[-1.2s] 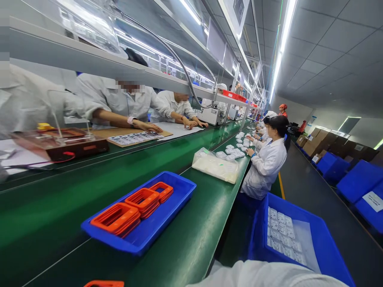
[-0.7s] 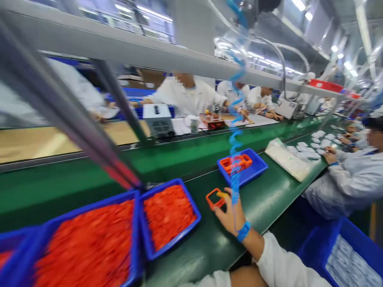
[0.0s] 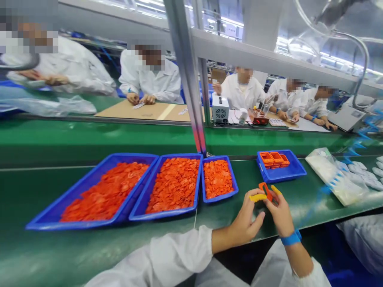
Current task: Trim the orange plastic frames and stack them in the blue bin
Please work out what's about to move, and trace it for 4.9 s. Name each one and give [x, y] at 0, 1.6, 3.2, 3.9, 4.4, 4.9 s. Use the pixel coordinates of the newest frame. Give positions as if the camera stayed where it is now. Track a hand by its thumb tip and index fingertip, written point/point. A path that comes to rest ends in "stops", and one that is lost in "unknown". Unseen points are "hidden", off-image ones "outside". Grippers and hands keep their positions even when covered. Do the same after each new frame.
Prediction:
orange plastic frame: [266, 191] hidden [265, 200] [265, 190] [264, 182] [259, 191]
right hand: [265, 198]/[269, 186] [227, 186]/[227, 186] [266, 207]/[268, 199] [237, 179]/[235, 177] [218, 173]/[215, 173] [238, 174]/[239, 173]

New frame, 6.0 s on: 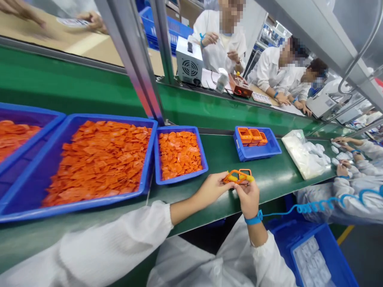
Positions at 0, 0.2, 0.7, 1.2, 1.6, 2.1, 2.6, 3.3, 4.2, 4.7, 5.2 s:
orange plastic frame: [235, 177] [233, 179] [240, 179] [234, 180] [231, 179] [225, 181] [223, 181] [220, 186] [230, 184] [231, 180] [232, 180]
left hand: [237, 185]/[238, 182] [237, 185]/[238, 183] [177, 193]/[186, 170] [130, 161]/[135, 161] [153, 169]/[152, 158] [220, 191]/[222, 190] [226, 193]/[225, 193] [224, 194]/[224, 193] [46, 159]/[56, 151] outside unknown
right hand: [235, 183]/[239, 180] [236, 185]/[239, 180] [240, 186]/[242, 179] [236, 186]/[234, 181] [236, 186]/[233, 178] [229, 188]/[227, 181] [230, 190]/[226, 183] [226, 193]/[223, 185] [232, 190]/[230, 182] [232, 188]/[232, 181] [233, 187]/[233, 179]

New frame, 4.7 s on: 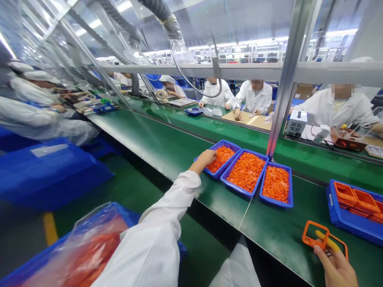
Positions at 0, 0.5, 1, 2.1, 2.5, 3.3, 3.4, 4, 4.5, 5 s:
orange plastic frame: [315, 234] [317, 235] [317, 237] [316, 238] [313, 238] [314, 241] [314, 242] [294, 232] [291, 233] [291, 233]
orange plastic frame: [336, 248] [336, 248] [336, 248] [336, 248] [336, 248] [336, 248] [336, 248] [336, 248] [334, 251] [339, 257]
right hand: [315, 244]/[315, 238] [316, 243]/[318, 236] [314, 240]/[312, 237] [310, 238]/[307, 234] [309, 239]/[305, 233] [308, 241]/[306, 237] [308, 241]/[307, 236] [338, 258]/[335, 246] [333, 260]/[331, 256] [331, 260]/[332, 257]

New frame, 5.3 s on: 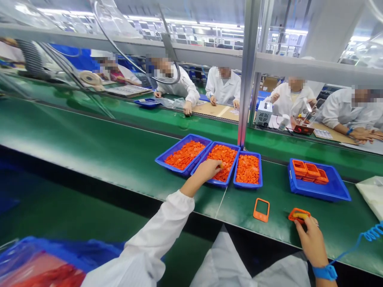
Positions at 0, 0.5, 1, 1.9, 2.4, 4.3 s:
orange plastic frame: [299, 215] [289, 214] [275, 211] [263, 218] [265, 217] [284, 212]
left hand: [219, 169]/[220, 171] [219, 172]/[222, 174] [254, 214]/[254, 217] [263, 224]/[263, 221] [259, 225]/[263, 217] [268, 212]/[268, 209]
right hand: [295, 219]/[294, 219] [289, 219]/[292, 211] [281, 217]/[278, 209] [267, 226]/[265, 216] [265, 224]/[265, 217] [280, 218]/[280, 214]

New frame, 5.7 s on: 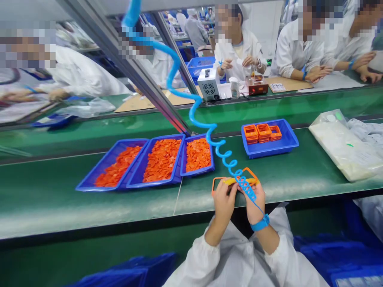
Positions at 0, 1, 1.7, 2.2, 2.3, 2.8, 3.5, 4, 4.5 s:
orange plastic frame: [219, 186] [219, 186] [219, 186] [219, 186] [222, 192] [221, 193] [244, 166] [279, 127] [278, 131]
orange plastic frame: [248, 179] [248, 182] [247, 182] [218, 187] [222, 190] [220, 191] [243, 164] [278, 124] [277, 128]
left hand: [237, 183]/[237, 183] [237, 186]/[239, 180] [236, 189]/[240, 185] [217, 203]/[212, 181] [219, 201]/[220, 185] [219, 202]/[219, 183] [208, 202]/[208, 184] [209, 198]/[214, 191] [207, 197]/[213, 190]
right hand: [240, 183]/[244, 182] [239, 187]/[243, 181] [238, 188]/[244, 185] [218, 193]/[227, 180] [222, 194]/[228, 183] [224, 201]/[215, 181] [246, 178]/[238, 151] [285, 134]/[274, 117] [277, 137]/[272, 120]

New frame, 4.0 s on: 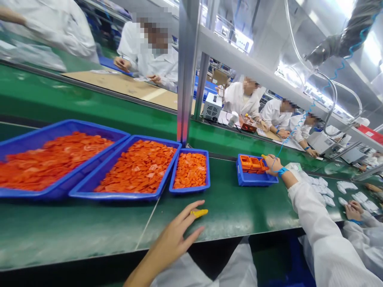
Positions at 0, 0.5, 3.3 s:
left hand: [201, 225]/[207, 216] [199, 223]/[204, 216] [222, 205]/[221, 208]

